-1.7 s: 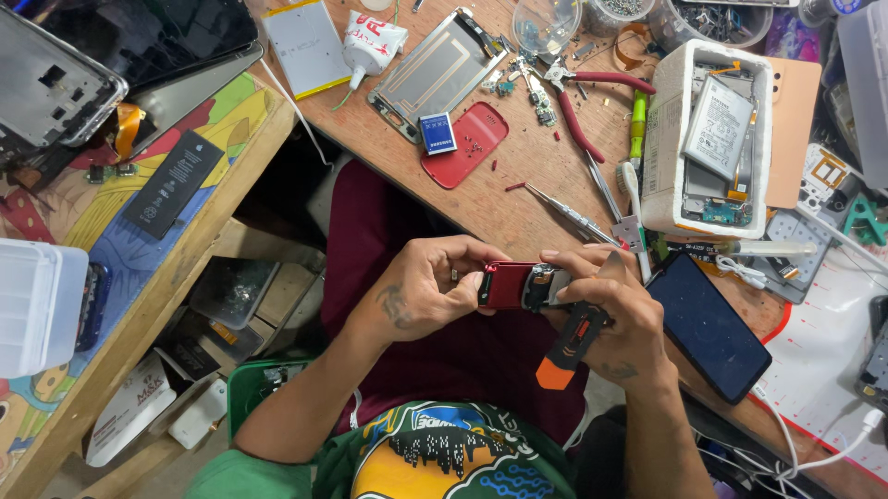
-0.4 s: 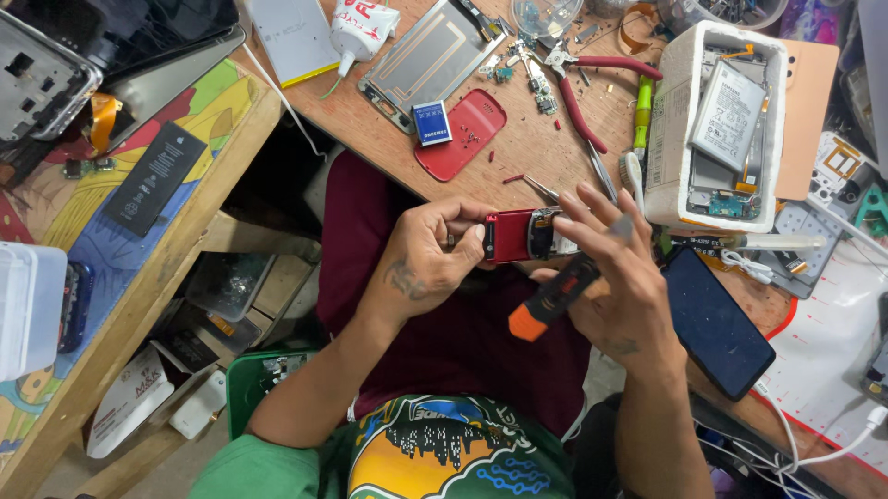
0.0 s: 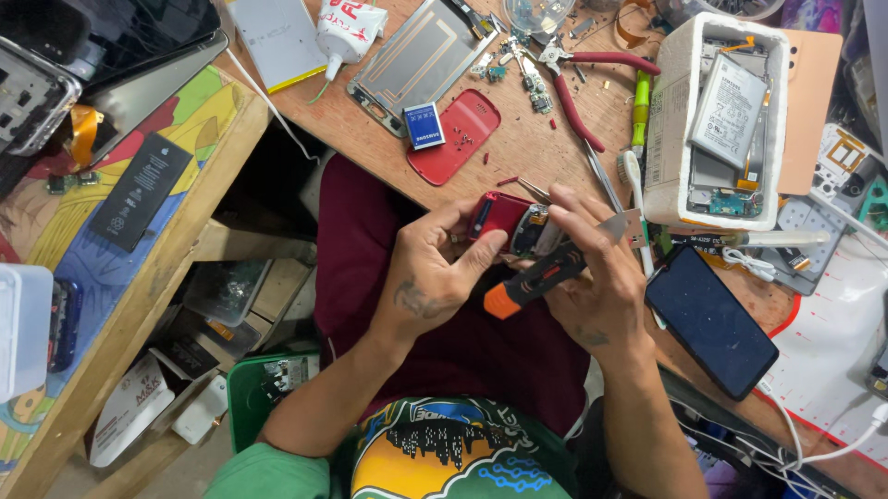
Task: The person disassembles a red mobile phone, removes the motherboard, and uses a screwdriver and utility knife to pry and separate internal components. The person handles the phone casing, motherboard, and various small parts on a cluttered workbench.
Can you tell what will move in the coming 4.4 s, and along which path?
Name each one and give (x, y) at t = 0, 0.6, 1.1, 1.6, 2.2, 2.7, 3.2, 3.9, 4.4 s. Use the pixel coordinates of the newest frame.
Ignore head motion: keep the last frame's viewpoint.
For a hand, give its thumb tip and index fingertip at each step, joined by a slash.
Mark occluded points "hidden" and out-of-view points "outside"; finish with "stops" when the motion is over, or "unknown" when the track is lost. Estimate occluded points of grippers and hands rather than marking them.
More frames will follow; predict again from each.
red mobile phone: (516, 226) (517, 282) (522, 288) (523, 290) (525, 288) (525, 290) stops
black and orange opener knife: (548, 272) (650, 300) (631, 319) (641, 312) (649, 289) (647, 279) (643, 283) (629, 250) (607, 237)
left hand: (499, 235)/(503, 209) (499, 240)/(509, 233) (512, 263)/(516, 247) (506, 269)/(516, 244) (506, 276)/(517, 237) (502, 277)/(515, 241) (498, 273)/(508, 244) (498, 282)/(513, 250) (503, 279)/(518, 243)
right hand: (522, 261)/(565, 208) (579, 280)/(593, 243) (554, 277)/(578, 257) (557, 272)/(581, 253) (561, 269)/(581, 249) (562, 267)/(581, 246) (561, 271)/(579, 249) (574, 268)/(572, 245) (577, 255)/(568, 235)

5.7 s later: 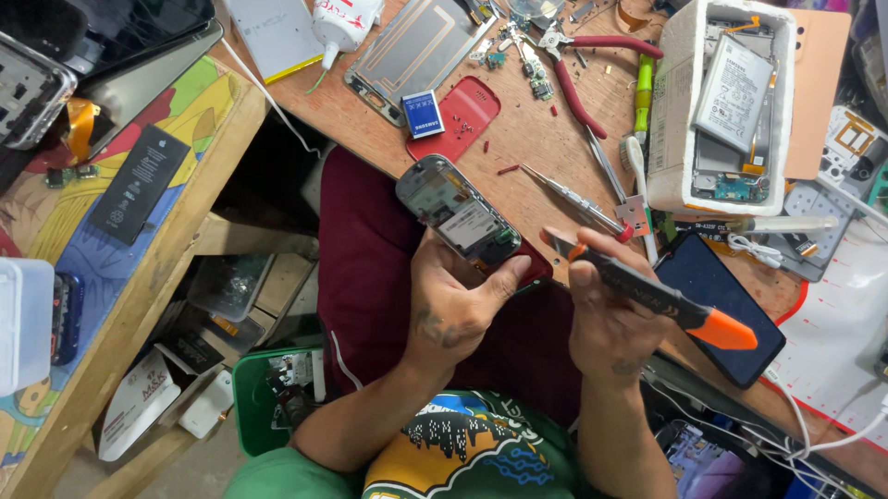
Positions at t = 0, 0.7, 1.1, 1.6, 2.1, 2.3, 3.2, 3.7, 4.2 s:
red mobile phone: (469, 226) (469, 225) (458, 220) (457, 219) (467, 222) (473, 212) (466, 231) (474, 252) (481, 256)
black and orange opener knife: (655, 295) (643, 290) (622, 281) (617, 255) (622, 248) (632, 258) (679, 292) (620, 359) (635, 317)
left hand: (526, 262)/(499, 218) (509, 264)/(492, 224) (479, 234)/(492, 220) (501, 225)/(501, 233) (520, 247)/(521, 232) (521, 248)/(523, 230) (519, 270)/(515, 210) (528, 299)/(529, 217) (534, 312)/(535, 225)
right hand: (573, 265)/(590, 235) (552, 273)/(567, 246) (542, 268)/(550, 243) (548, 262)/(548, 242) (557, 262)/(553, 241) (561, 261)/(560, 239) (592, 286)/(596, 261) (531, 297)/(550, 280) (543, 291)/(558, 265)

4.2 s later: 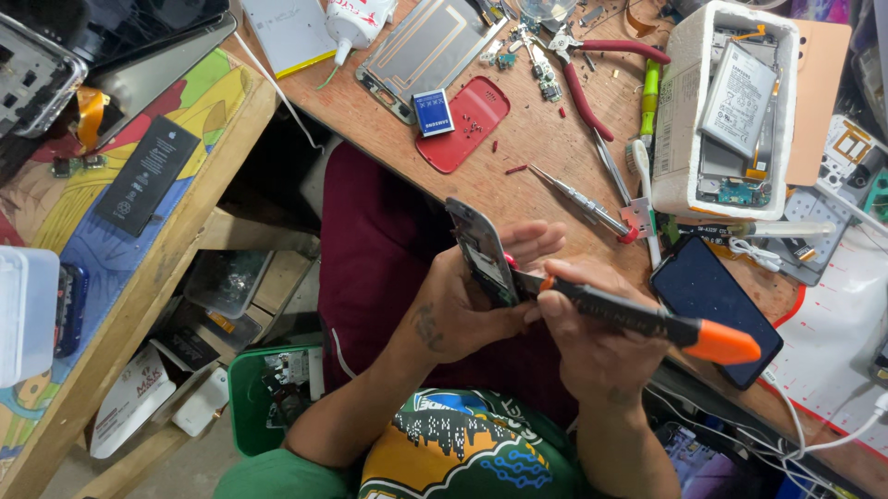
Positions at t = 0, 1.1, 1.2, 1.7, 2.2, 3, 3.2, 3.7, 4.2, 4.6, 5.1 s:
red mobile phone: (484, 256) (491, 248) (489, 245) (488, 256) (491, 254) (498, 247) (498, 246) (496, 248) (495, 251) (497, 243) (500, 233)
black and orange opener knife: (638, 317) (654, 282) (692, 301) (596, 306) (595, 321) (621, 320) (631, 323) (636, 323) (651, 298) (621, 231) (588, 237)
left hand: (537, 312)/(538, 226) (518, 290)/(528, 220) (514, 286)/(522, 216) (495, 300)/(521, 208) (486, 298)/(515, 205) (516, 292)/(500, 204) (518, 291)/(499, 208) (513, 293)/(498, 217) (498, 271)/(492, 229) (483, 247)/(494, 207) (492, 238)/(499, 197)
right hand: (546, 291)/(562, 266) (585, 260)/(589, 238) (616, 269)/(617, 245) (522, 307)/(535, 284) (531, 294)/(546, 286) (549, 294)/(565, 291) (556, 294)/(573, 292) (558, 293)/(573, 286) (571, 287)/(581, 287) (566, 238)/(583, 223) (564, 238)/(564, 231)

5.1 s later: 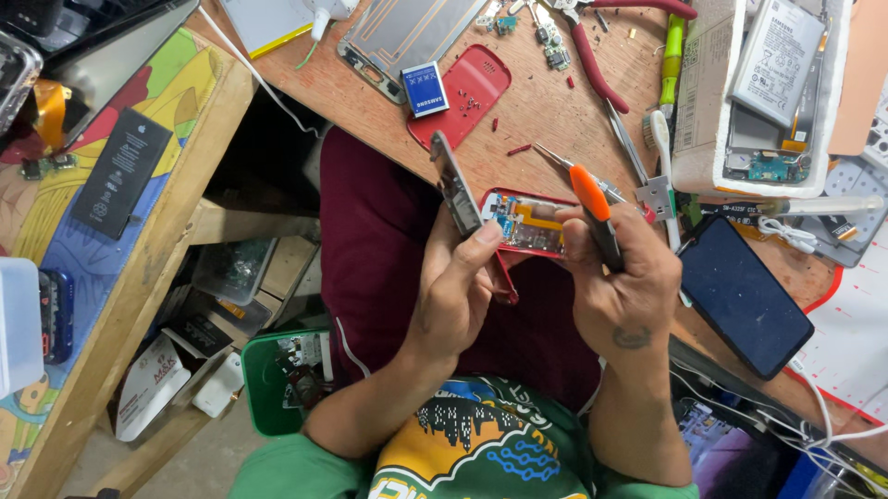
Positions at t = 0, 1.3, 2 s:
red mobile phone: (499, 219) (552, 170) (567, 162)
black and orange opener knife: (598, 222) (628, 214) (651, 207)
left hand: (490, 227)/(498, 180) (582, 229)/(551, 160) (539, 181)/(546, 138)
right hand: (570, 224)/(572, 215) (580, 218)/(590, 210) (596, 203)/(597, 207)

